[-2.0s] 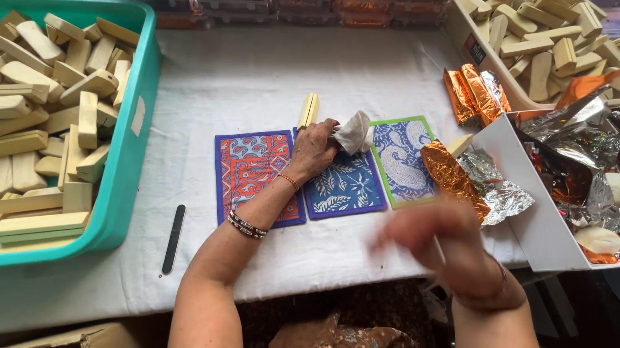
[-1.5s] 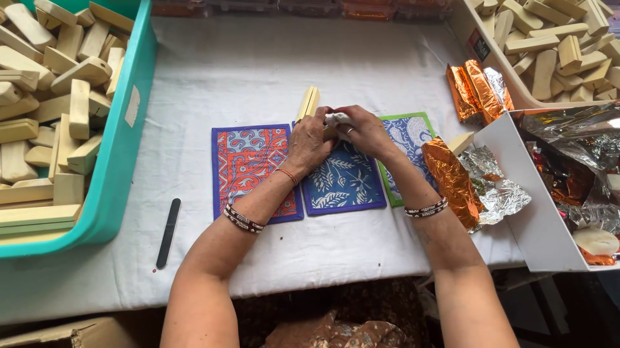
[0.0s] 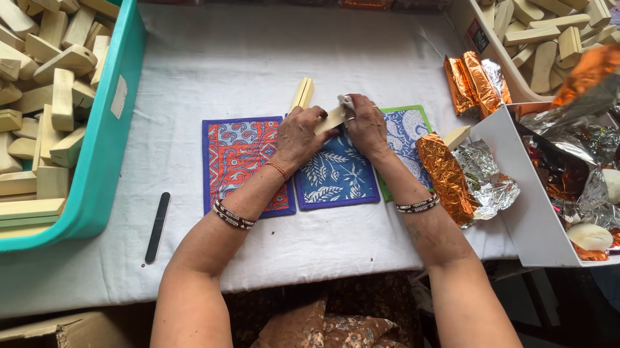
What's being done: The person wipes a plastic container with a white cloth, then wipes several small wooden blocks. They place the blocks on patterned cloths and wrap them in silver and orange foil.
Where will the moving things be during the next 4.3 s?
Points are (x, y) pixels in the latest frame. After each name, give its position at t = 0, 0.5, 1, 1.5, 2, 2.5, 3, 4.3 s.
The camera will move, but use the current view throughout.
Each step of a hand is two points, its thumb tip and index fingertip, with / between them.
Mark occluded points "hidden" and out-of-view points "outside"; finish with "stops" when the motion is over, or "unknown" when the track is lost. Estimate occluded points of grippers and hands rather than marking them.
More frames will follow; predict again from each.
white cloth: (346, 103) (324, 118) (357, 99) (363, 98) (357, 100) (358, 99) (336, 107) (337, 103)
pale wooden block: (331, 119) (333, 117) (334, 116) (337, 119) (330, 121) (335, 121) (323, 121) (325, 96)
pale wooden block with lengthwise seam: (302, 95) (302, 95) (302, 95) (302, 95) (307, 97) (322, 104) stops
left hand: (334, 131)/(324, 116) (321, 124)/(316, 120) (330, 127)/(324, 113) (329, 131)/(322, 119) (298, 108)/(296, 88) (338, 138)/(325, 118) (318, 127)/(318, 102) (331, 121)/(322, 93)
right hand: (346, 107)/(347, 99) (323, 120)/(323, 106) (357, 96)/(362, 87) (364, 99)/(367, 95) (357, 97)/(362, 94) (359, 97)/(363, 94) (336, 116)/(338, 101) (334, 111)/(338, 86)

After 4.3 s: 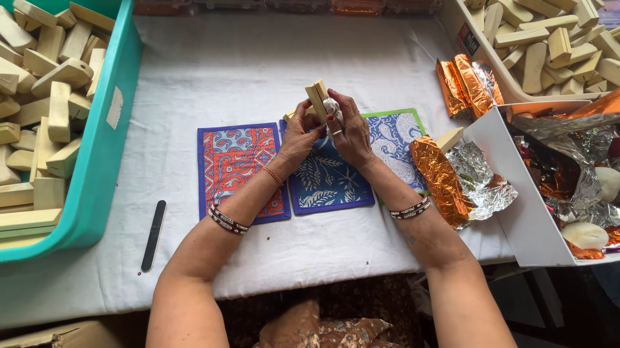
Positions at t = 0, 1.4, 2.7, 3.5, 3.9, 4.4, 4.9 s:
white cloth: (331, 107) (331, 116) (346, 108) (358, 103) (322, 121) (367, 105) (358, 105)
pale wooden block: (319, 101) hidden (276, 103) stops
pale wooden block with lengthwise seam: (291, 115) (291, 115) (291, 115) (335, 121) (335, 119) (335, 115) (332, 121)
left hand: (327, 125)/(317, 98) (334, 130)/(331, 116) (298, 122)/(293, 108) (329, 129)/(323, 119) (325, 119)/(323, 133) (316, 110)/(323, 116) (317, 111)/(325, 124)
right hand: (328, 115)/(331, 90) (333, 116)/(337, 105) (356, 102)/(354, 114) (359, 96)/(363, 100) (317, 122)/(324, 114) (379, 96)/(378, 91) (357, 97)/(358, 102)

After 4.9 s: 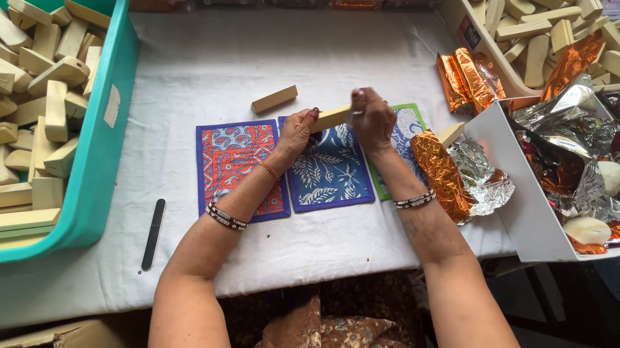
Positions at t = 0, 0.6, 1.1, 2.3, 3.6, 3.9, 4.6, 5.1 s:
white cloth: (356, 102) (385, 110) stops
pale wooden block: (274, 99) (274, 99) (280, 97) (318, 103) hidden (326, 128) hidden hidden
pale wooden block with lengthwise seam: (331, 118) (323, 103) (329, 99) (328, 99) hidden (327, 119) hidden hidden
left hand: (316, 109)/(324, 122) (315, 110)/(314, 98) (278, 110)/(268, 89) (310, 112)/(314, 86) (315, 138)/(320, 107) (322, 138)/(321, 104) (318, 138)/(320, 112) (321, 134)/(320, 112)
right hand: (356, 94)/(357, 99) (335, 104)/(347, 78) (330, 115)/(335, 89) (317, 122)/(332, 86) (328, 114)/(328, 97) (338, 103)/(336, 88) (322, 120)/(325, 98) (316, 129)/(320, 104)

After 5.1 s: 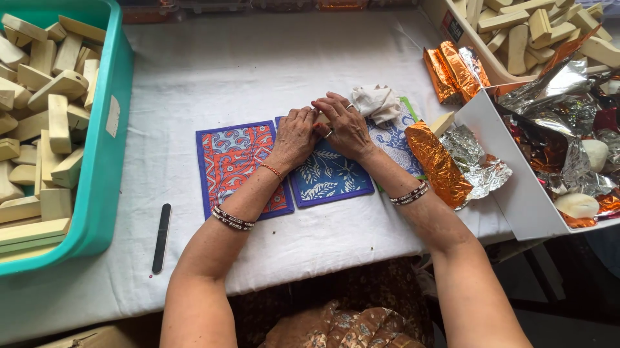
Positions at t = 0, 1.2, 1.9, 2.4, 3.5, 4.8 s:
pale wooden block: hidden (324, 122) (323, 122) (323, 121) (323, 101) (310, 120)
pale wooden block with lengthwise seam: hidden (325, 115) (323, 115) (323, 115) (323, 92) (310, 114)
silver and orange foil sheet: (552, 85) (552, 85) (547, 52) (579, 61) (271, 93) (277, 98)
left hand: (318, 131)/(315, 109) (321, 131)/(317, 109) (312, 133)/(315, 110) (317, 131)/(315, 109) (320, 114)/(309, 85) (307, 136)/(303, 105)
right hand: (312, 126)/(316, 101) (569, 101)/(582, 72) (542, 80)/(540, 84) outside (303, 147)/(298, 130) (312, 133)/(307, 102)

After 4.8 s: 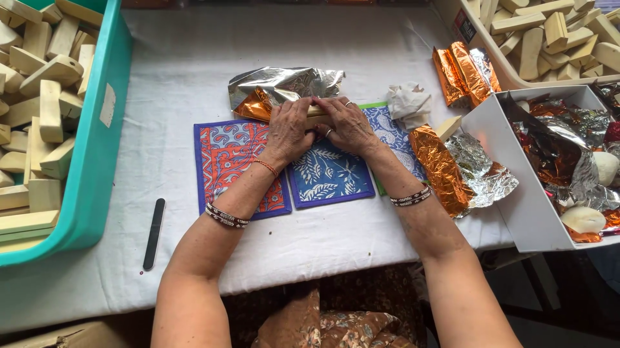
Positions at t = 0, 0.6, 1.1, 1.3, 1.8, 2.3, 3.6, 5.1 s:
pale wooden block: (317, 115) (314, 112) (341, 86) (350, 79) (333, 84) (322, 106) (305, 110) (307, 112)
pale wooden block with lengthwise seam: (317, 109) (314, 104) (347, 81) (356, 76) (338, 79) (324, 98) (305, 102) (308, 103)
silver and orange foil sheet: (284, 91) (286, 88) (287, 92) (294, 88) (312, 80) (317, 67) (316, 77) (316, 77)
left hand: (313, 131)/(310, 99) (310, 133)/(294, 87) (329, 131)/(310, 127) (319, 131)/(312, 125) (307, 123)/(307, 127) (302, 122)/(304, 111) (280, 193)/(278, 192) (307, 178)/(300, 175)
right hand: (318, 128)/(314, 96) (321, 128)/(324, 95) (340, 99)/(354, 80) (346, 90)/(364, 75) (336, 97)/(353, 73) (325, 119)/(332, 92) (316, 119)/(314, 94) (315, 119)/(315, 94)

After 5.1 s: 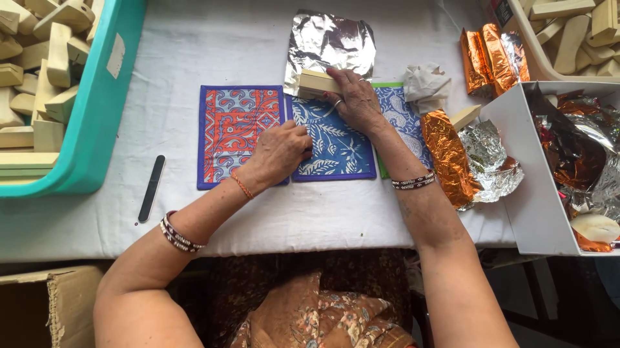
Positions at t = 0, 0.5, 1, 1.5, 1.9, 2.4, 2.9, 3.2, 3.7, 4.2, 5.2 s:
pale wooden block: (318, 87) (317, 85) (319, 87) (326, 84) (328, 82) (328, 82) (322, 85) (324, 88) (328, 92) (332, 96) hidden
pale wooden block with lengthwise seam: (320, 78) (319, 77) (321, 78) (328, 79) (331, 75) (332, 75) (324, 79) (326, 81) (329, 85) (332, 89) hidden
silver and orange foil sheet: (331, 53) (331, 53) (331, 53) (331, 53) (335, 55) (334, 57) (314, 58) (315, 60) (317, 53) (314, 56) (315, 68)
left hand: (310, 154)/(303, 150) (382, 238)/(384, 222) (372, 343)/(396, 343) (325, 106)/(326, 96) (320, 101)/(322, 99) (318, 101)/(316, 100) (321, 119)/(320, 109) (322, 125)/(332, 103) (320, 107)/(327, 92) (316, 109)/(318, 89) (301, 87)/(315, 74)
right hand: (325, 95)/(329, 69) (326, 95)/(329, 69) (327, 95)/(330, 70) (332, 95)/(336, 73) (334, 90)/(339, 72) (338, 88)/(342, 71) (337, 91)/(336, 74) (336, 105)/(329, 82) (331, 100)/(329, 82) (338, 104)/(331, 82) (336, 90)/(335, 87)

